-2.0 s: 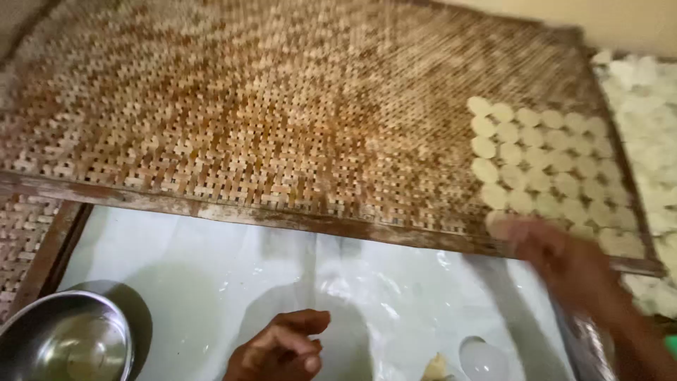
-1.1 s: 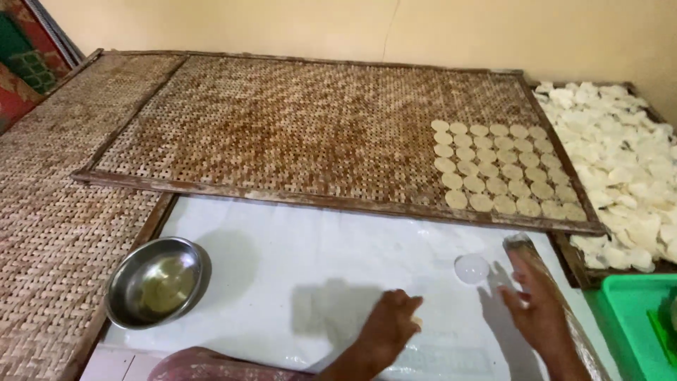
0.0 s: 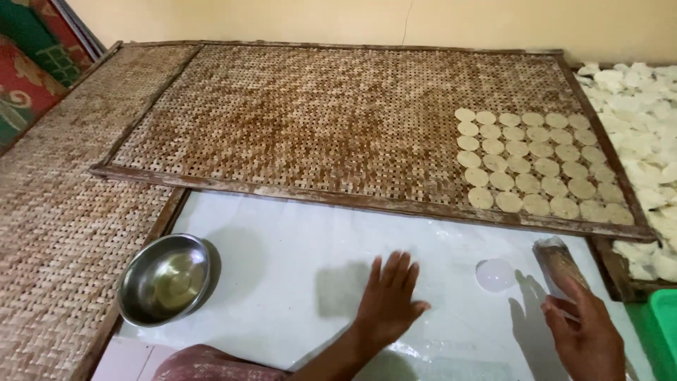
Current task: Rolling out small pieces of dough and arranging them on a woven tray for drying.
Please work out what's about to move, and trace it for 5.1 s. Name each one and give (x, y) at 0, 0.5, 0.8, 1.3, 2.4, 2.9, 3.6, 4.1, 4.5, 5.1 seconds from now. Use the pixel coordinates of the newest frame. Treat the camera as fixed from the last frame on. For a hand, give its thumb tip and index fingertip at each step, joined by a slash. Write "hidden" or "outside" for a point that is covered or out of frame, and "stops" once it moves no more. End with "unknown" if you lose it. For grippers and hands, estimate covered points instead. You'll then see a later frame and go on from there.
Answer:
plastic-wrapped wooden rolling pin: (571, 288) (571, 288) (568, 300) hidden (357, 318) (357, 275) (363, 337) (371, 357) (359, 341) (354, 255)
left hand: (430, 305)/(414, 264) (404, 366)/(395, 313) (414, 276)/(402, 234) (377, 303)/(383, 280) (355, 298)/(350, 264) (360, 256)/(349, 217) (358, 345)/(339, 306) (331, 352)/(341, 323) (350, 369)/(343, 314) (360, 231)/(350, 195)
right hand: (547, 313)/(565, 281) (588, 320)/(612, 296) (568, 352)/(606, 309) unknown

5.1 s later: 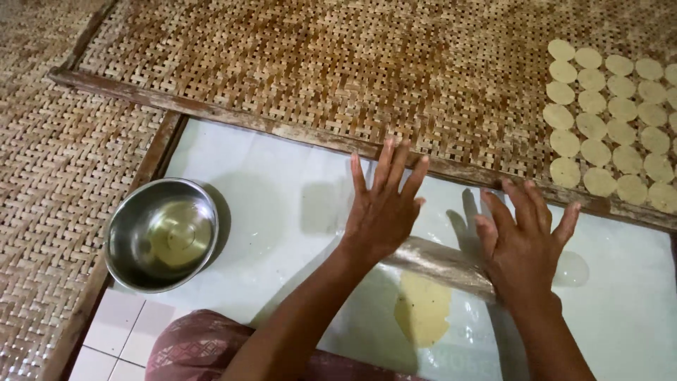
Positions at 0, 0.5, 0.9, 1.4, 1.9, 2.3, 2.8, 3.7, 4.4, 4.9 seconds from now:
plastic-wrapped wooden rolling pin: (444, 265) (444, 315) (446, 308) (442, 326) (432, 347) (429, 356) (446, 298) (448, 258) (445, 302) (437, 339)
left hand: (425, 205)/(423, 159) (410, 334)/(401, 289) (422, 309)/(413, 255) (417, 281)/(411, 232) (407, 326)/(394, 277) (395, 364)/(386, 321) (394, 308)/(399, 272) (433, 242)/(425, 189) (431, 262)/(413, 207) (416, 333)/(396, 280)
right hand: (479, 218)/(489, 192) (449, 341)/(455, 289) (453, 338)/(465, 284) (461, 302)/(462, 263) (444, 345)/(453, 298) (438, 377)/(451, 327) (468, 336)/(466, 283) (467, 251)/(482, 212) (477, 278)/(480, 239) (465, 341)/(479, 299)

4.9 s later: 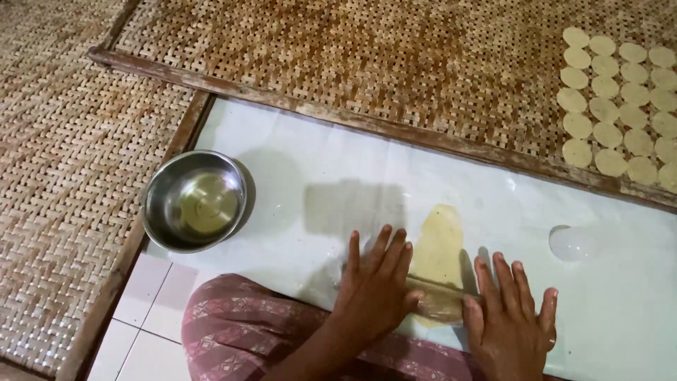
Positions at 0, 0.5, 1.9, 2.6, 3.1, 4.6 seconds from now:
plastic-wrapped wooden rolling pin: (441, 303) (438, 321) (475, 289) outside stops
small translucent plastic cutter cup: (572, 242) (572, 242) (572, 242) (572, 242) (510, 269) (422, 293)
left hand: (422, 294)/(404, 247) (412, 339)/(397, 287) (393, 291)/(387, 241) (350, 201)/(344, 170) (341, 191)/(341, 170) (348, 208)/(345, 183)
right hand: (467, 303)/(482, 264) (454, 339)/(486, 302) (504, 328)/(509, 287) (620, 300)/(647, 266) (515, 292)/(517, 252) (434, 323)/(428, 276)

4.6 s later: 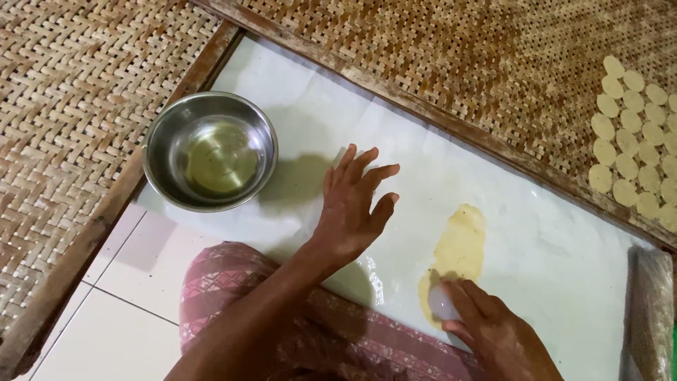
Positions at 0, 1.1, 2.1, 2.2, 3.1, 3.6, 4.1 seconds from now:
small translucent plastic cutter cup: (446, 302) (462, 273) (461, 269) (468, 268) (469, 240) (468, 240) (536, 251)
left hand: (392, 200)/(393, 171) (393, 203)/(393, 173) (396, 208)/(396, 179) (396, 208)/(396, 180) (399, 212)/(399, 184) (402, 213)/(400, 185) (397, 218)/(400, 189)
right hand: (445, 331)/(447, 283) (467, 302)/(458, 259) (450, 283)/(469, 249) (468, 279)/(479, 243) (477, 269)/(464, 221) (465, 262)/(469, 218) (522, 261)/(541, 232)

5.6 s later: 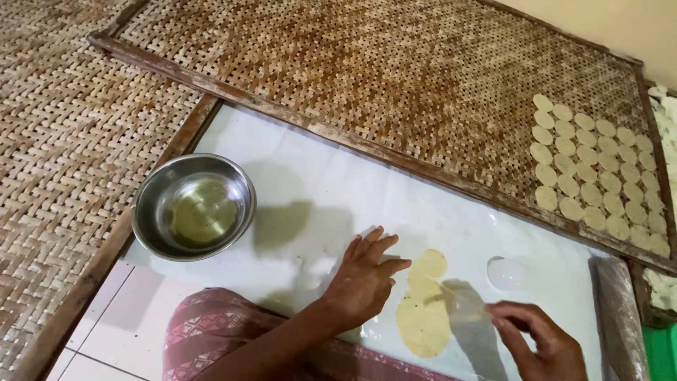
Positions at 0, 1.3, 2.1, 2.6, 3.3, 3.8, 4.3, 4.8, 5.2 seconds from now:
piece of yellow dough: (457, 298) (447, 352) (430, 363) (434, 365) (440, 366) (439, 367) (445, 366) (460, 378) (528, 350)
left hand: (390, 282)/(404, 264) (396, 282)/(413, 250) (419, 287)/(420, 280) (397, 328)/(405, 320) (411, 296)/(411, 287) (411, 295)/(414, 280) (408, 324)/(404, 325) outside/(461, 366) (477, 359)/(509, 311)
right hand: (498, 330)/(495, 317) outside/(478, 373) outside outside outside outside outside outside/(466, 363) (540, 366)/(543, 356)

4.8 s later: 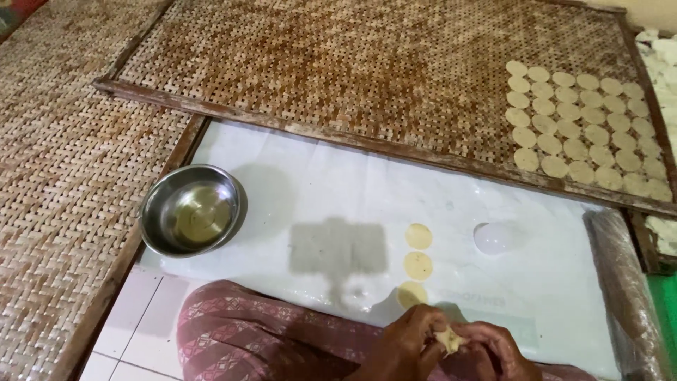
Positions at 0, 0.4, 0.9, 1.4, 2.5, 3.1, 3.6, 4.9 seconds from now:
piece of yellow dough: (449, 340) (508, 303) (499, 284) (497, 278) stops
round dough disc: (413, 295) (413, 295) (413, 295) (413, 295) (409, 283) (486, 233) (481, 141) (510, 153)
left hand: (441, 347)/(441, 326) (448, 314)/(473, 265) (353, 229)/(358, 209) (334, 209)/(340, 194) (339, 209)/(336, 199) (343, 207)/(343, 195) stops
right hand: (475, 352)/(469, 333) (528, 320)/(531, 311) (512, 293)/(514, 279) (543, 289)/(538, 275) (418, 300)/(411, 270) (513, 222)/(500, 215) (508, 132)/(502, 126) (531, 150)/(527, 144)

